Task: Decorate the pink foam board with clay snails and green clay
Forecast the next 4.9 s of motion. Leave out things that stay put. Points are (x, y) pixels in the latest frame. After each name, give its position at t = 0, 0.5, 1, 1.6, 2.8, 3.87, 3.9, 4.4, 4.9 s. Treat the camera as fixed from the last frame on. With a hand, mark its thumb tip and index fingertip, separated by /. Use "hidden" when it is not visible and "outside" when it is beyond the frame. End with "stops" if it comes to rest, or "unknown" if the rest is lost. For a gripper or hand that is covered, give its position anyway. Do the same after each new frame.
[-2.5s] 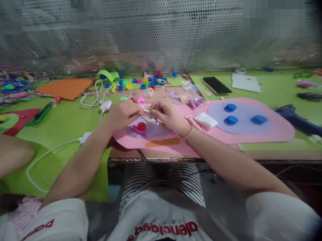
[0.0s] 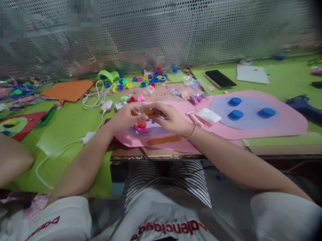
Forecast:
brown clay in clear plastic wrapper: (144, 113) (143, 120) (143, 120) (143, 124) (141, 116) (126, 103) (126, 104) (130, 105) (128, 111)
left hand: (150, 119)/(150, 110) (147, 127)/(153, 121) (152, 131)/(151, 126) (149, 133)/(146, 132) (150, 124)/(142, 127) (131, 109)/(126, 92) (132, 110)/(127, 93) (132, 102)/(132, 99) (136, 135)/(141, 131)
right hand: (154, 117)/(144, 109) (150, 125)/(140, 118) (149, 125)/(146, 124) (150, 125)/(143, 125) (149, 116)/(141, 112) (158, 105)/(156, 101) (157, 106)/(156, 102) (155, 107)/(153, 106) (148, 141)/(143, 142)

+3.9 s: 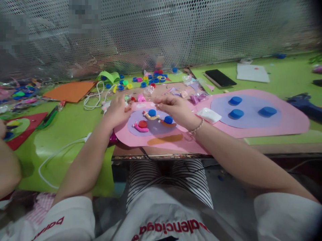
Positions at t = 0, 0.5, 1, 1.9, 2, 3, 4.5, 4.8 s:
brown clay in clear plastic wrapper: (127, 104) (130, 106) (126, 111) stops
left hand: (133, 110)/(127, 93) (133, 102)/(132, 99) (136, 135)/(141, 131) (161, 161)/(148, 139) (163, 161)/(149, 141) (163, 159)/(151, 145) (154, 153)/(145, 142) (151, 153)/(143, 141)
right hand: (158, 106)/(156, 102) (155, 107)/(154, 106) (149, 141)/(144, 142) (157, 126)/(146, 124) (156, 127)/(147, 126) (148, 132)/(141, 130) stops

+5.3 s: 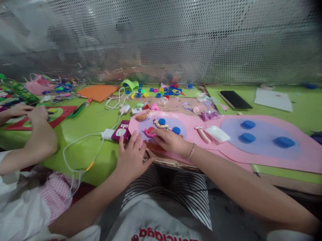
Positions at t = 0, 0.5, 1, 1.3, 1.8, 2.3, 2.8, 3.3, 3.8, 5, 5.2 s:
left hand: (152, 156)/(146, 144) (137, 152)/(137, 137) (138, 145)/(144, 141) (142, 143)/(148, 140) (146, 142)/(151, 139) (168, 154)/(164, 140) (170, 156)/(163, 142) (171, 156)/(163, 143) (166, 159)/(159, 143) (164, 153)/(158, 139) (162, 152)/(155, 139)
right hand: (156, 137)/(150, 135) (160, 149)/(160, 148) (198, 165)/(197, 151) (201, 161)/(203, 148) (205, 158)/(206, 155) (166, 131)/(163, 133) (167, 131)/(162, 132) (167, 133)/(162, 134) (165, 135)/(161, 136) stops

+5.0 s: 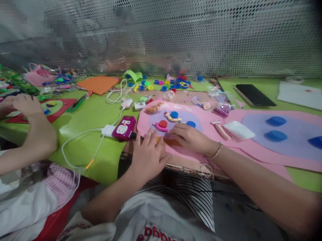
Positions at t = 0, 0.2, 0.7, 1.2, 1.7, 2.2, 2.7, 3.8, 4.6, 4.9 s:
left hand: (170, 154)/(163, 138) (168, 154)/(159, 138) (163, 153)/(154, 138) (152, 148)/(151, 134) (154, 147)/(152, 135) (153, 147)/(151, 135) (152, 147)/(151, 135) (149, 149)/(150, 145) stops
right hand: (172, 135)/(168, 137) (172, 135)/(168, 137) (167, 143)/(161, 137) (164, 149)/(157, 140) (159, 148)/(154, 139) (154, 149)/(150, 141) (164, 138)/(156, 132) (159, 152)/(151, 140) (163, 149)/(156, 139) (163, 153)/(155, 142)

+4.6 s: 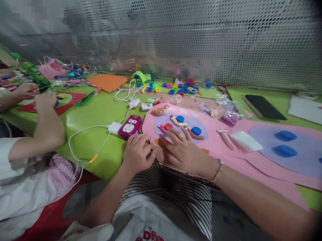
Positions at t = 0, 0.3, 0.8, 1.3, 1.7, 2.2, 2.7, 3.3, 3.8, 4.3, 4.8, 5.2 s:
left hand: (153, 150)/(153, 147) (154, 150)/(154, 148) (153, 150)/(153, 148) (153, 150)/(153, 148) (153, 148)/(153, 143) (153, 148)/(152, 142) (154, 149)/(152, 142) (156, 152)/(158, 143) (154, 150)/(156, 138) (155, 151)/(156, 138) (161, 152)/(158, 142) (163, 153)/(161, 144)
right hand: (168, 152)/(161, 141) (167, 156)/(160, 144) (163, 156)/(154, 145) (167, 151)/(155, 139) (165, 151)/(156, 142) (161, 154)/(154, 146) (167, 154)/(155, 147) (170, 147)/(159, 134) (170, 145)/(160, 136) (169, 144)/(160, 137) (170, 143)/(161, 134) (169, 142)/(161, 134)

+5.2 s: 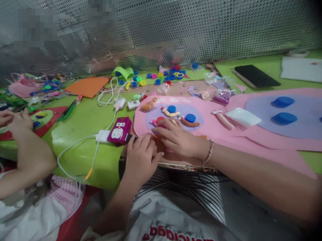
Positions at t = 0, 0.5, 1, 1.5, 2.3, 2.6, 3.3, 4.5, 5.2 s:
left hand: (159, 151)/(156, 142) (157, 153)/(156, 145) (168, 159)/(159, 143) (177, 162)/(163, 145) (184, 167)/(167, 143) (187, 167)/(168, 142) (175, 158)/(165, 141) (183, 156)/(169, 143) (178, 153)/(167, 148)
right hand: (162, 139)/(153, 131) (162, 133)/(154, 121) (162, 132)/(153, 121) (163, 131)/(154, 119) (164, 130)/(156, 117) (164, 129)/(155, 117) (165, 129)/(156, 117) (166, 127)/(155, 116) (168, 124)/(158, 113)

